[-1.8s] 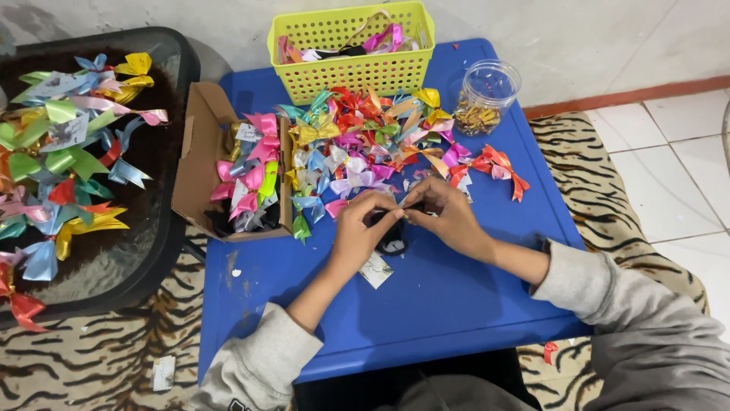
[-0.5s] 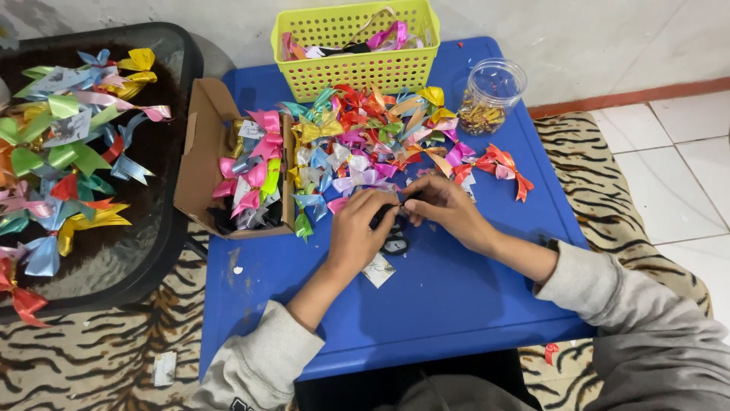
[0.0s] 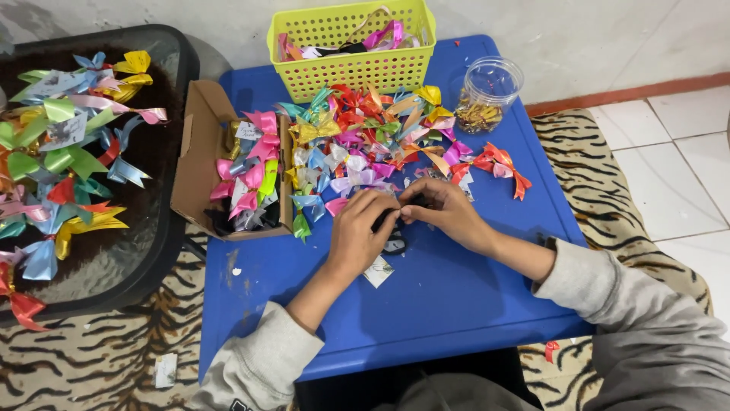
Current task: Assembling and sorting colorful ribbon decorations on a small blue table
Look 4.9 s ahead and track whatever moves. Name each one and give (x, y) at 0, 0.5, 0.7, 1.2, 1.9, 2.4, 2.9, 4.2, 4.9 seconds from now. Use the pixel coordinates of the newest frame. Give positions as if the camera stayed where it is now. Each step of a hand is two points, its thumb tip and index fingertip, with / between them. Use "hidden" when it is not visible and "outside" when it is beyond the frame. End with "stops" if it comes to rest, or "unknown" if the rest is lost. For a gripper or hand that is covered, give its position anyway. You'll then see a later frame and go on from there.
black ribbon bow: (400, 210) (401, 209) (403, 207) (405, 202) (397, 192) (397, 197) (400, 196) (403, 207) (400, 199)
left hand: (399, 209)/(401, 209) (398, 209)/(399, 207) (397, 211)/(395, 209) (396, 206)/(395, 203) (389, 201)/(386, 205) (386, 197)/(385, 201) (395, 202)/(391, 207) (397, 204)/(394, 206) (392, 204)/(388, 207)
right hand: (402, 209)/(400, 197) (402, 211)/(402, 192) (404, 211)/(403, 193) (403, 208)/(404, 190) (410, 200)/(410, 174) (407, 198)/(407, 204) (410, 195)/(405, 207) (412, 199)/(410, 191) (414, 195)/(404, 180)

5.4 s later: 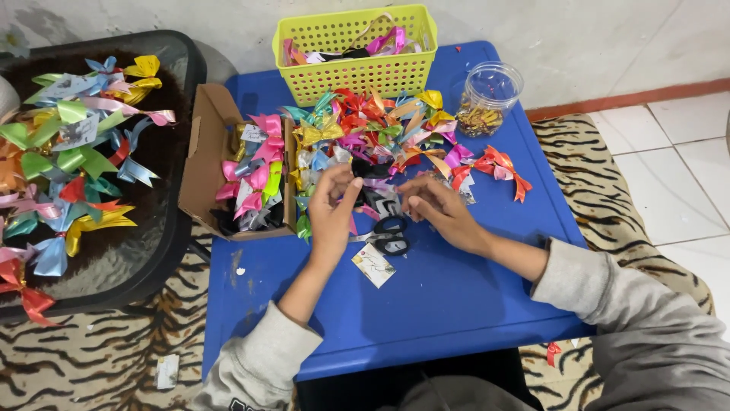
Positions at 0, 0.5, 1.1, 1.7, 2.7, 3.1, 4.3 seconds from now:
black ribbon bow: (368, 177) (343, 159) (341, 178) (340, 189) (324, 196) stops
left hand: (356, 180)/(351, 169) (333, 169)/(318, 157) (330, 181)/(327, 161) (323, 187)/(331, 174) (393, 220)/(393, 216) (396, 217)/(396, 219) (388, 217)/(394, 211)
right hand: (411, 198)/(400, 189) (412, 199)/(398, 196) (407, 204)/(395, 204) (406, 207)/(394, 207) (404, 210)/(396, 210) (411, 173)/(406, 168) (352, 40)/(388, 70)

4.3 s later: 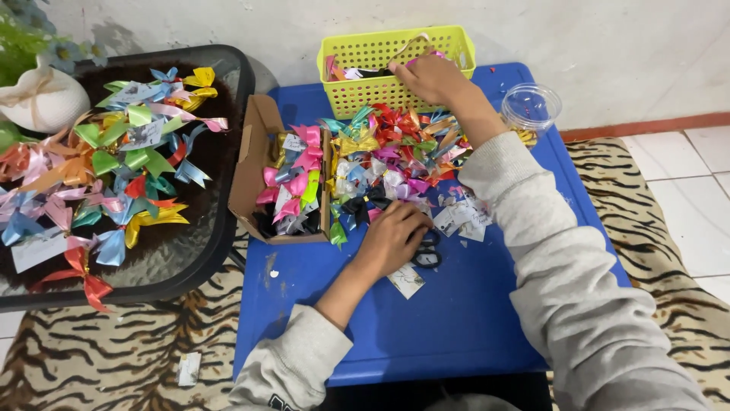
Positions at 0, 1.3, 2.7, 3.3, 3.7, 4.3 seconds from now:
pink satin ribbon: (431, 58) hidden (416, 152) (404, 229) (412, 228) (431, 232)
left hand: (422, 230)/(428, 225) (423, 231)/(430, 224) (408, 203)/(428, 192) (380, 187)/(401, 193) (402, 193)/(405, 191) (431, 231)/(431, 233)
right hand: (393, 62)/(425, 90) (392, 46)/(408, 58) (425, 192)/(418, 174) (425, 246)/(421, 245) (429, 230)/(422, 218) (436, 216)/(434, 210)

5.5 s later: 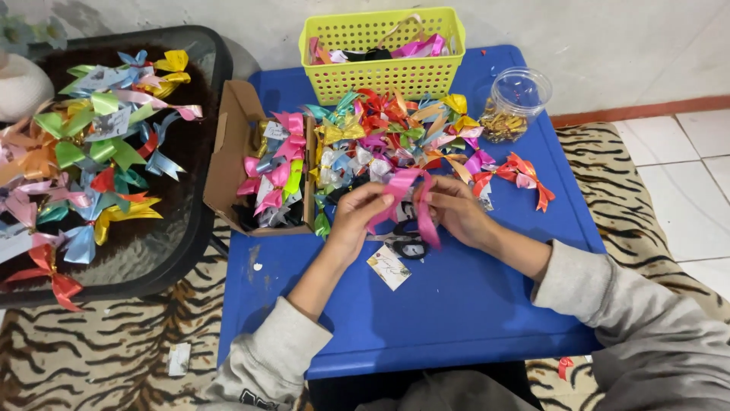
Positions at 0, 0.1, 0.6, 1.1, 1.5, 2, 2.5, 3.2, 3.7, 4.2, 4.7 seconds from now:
left hand: (394, 200)/(394, 192) (389, 192)/(389, 189) (391, 198)/(388, 188) (407, 210)/(399, 202) (408, 210)/(400, 200) (408, 208)/(401, 199) (407, 206)/(402, 198) (408, 207)/(401, 203) (405, 209)/(401, 201) (406, 215)/(403, 199) (408, 214)/(405, 199)
right hand: (425, 196)/(417, 195) (426, 193)/(419, 190) (424, 194)/(418, 189) (412, 209)/(416, 203) (410, 209)/(412, 199) (411, 211)/(409, 202) (410, 208)/(412, 205) stops

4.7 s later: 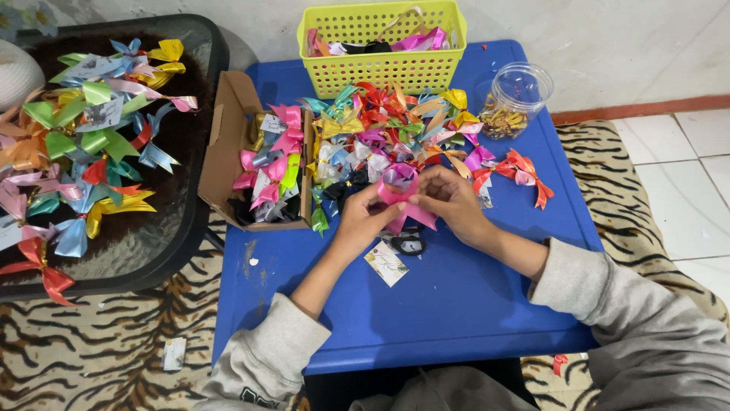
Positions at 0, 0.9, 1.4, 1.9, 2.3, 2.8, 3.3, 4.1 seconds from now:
pink satin ribbon: (401, 198) (412, 204) (410, 206) (408, 210) stops
right hand: (411, 200)/(415, 185) (432, 168)/(409, 189) (414, 188)/(423, 201) (407, 203)/(412, 198) stops

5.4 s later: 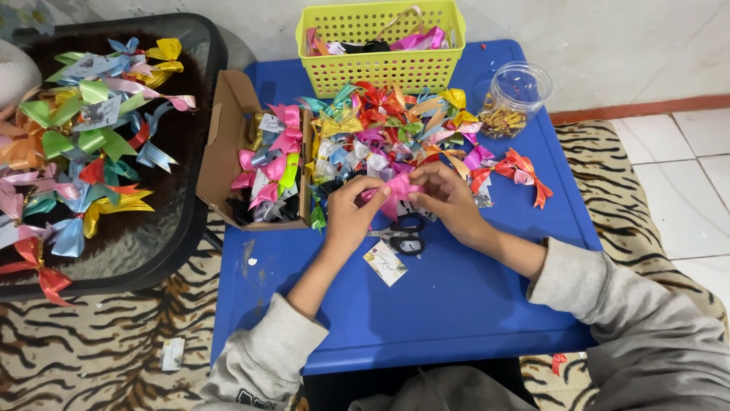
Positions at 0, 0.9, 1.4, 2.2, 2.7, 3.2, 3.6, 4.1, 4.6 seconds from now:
right hand: (409, 197)/(411, 175) (415, 185)/(418, 172) (411, 189)/(416, 164) (402, 219)/(404, 169) (412, 194)/(411, 167) (516, 76)/(517, 63) (507, 45)/(507, 88) (476, 61)/(494, 114) (495, 49)/(501, 85)

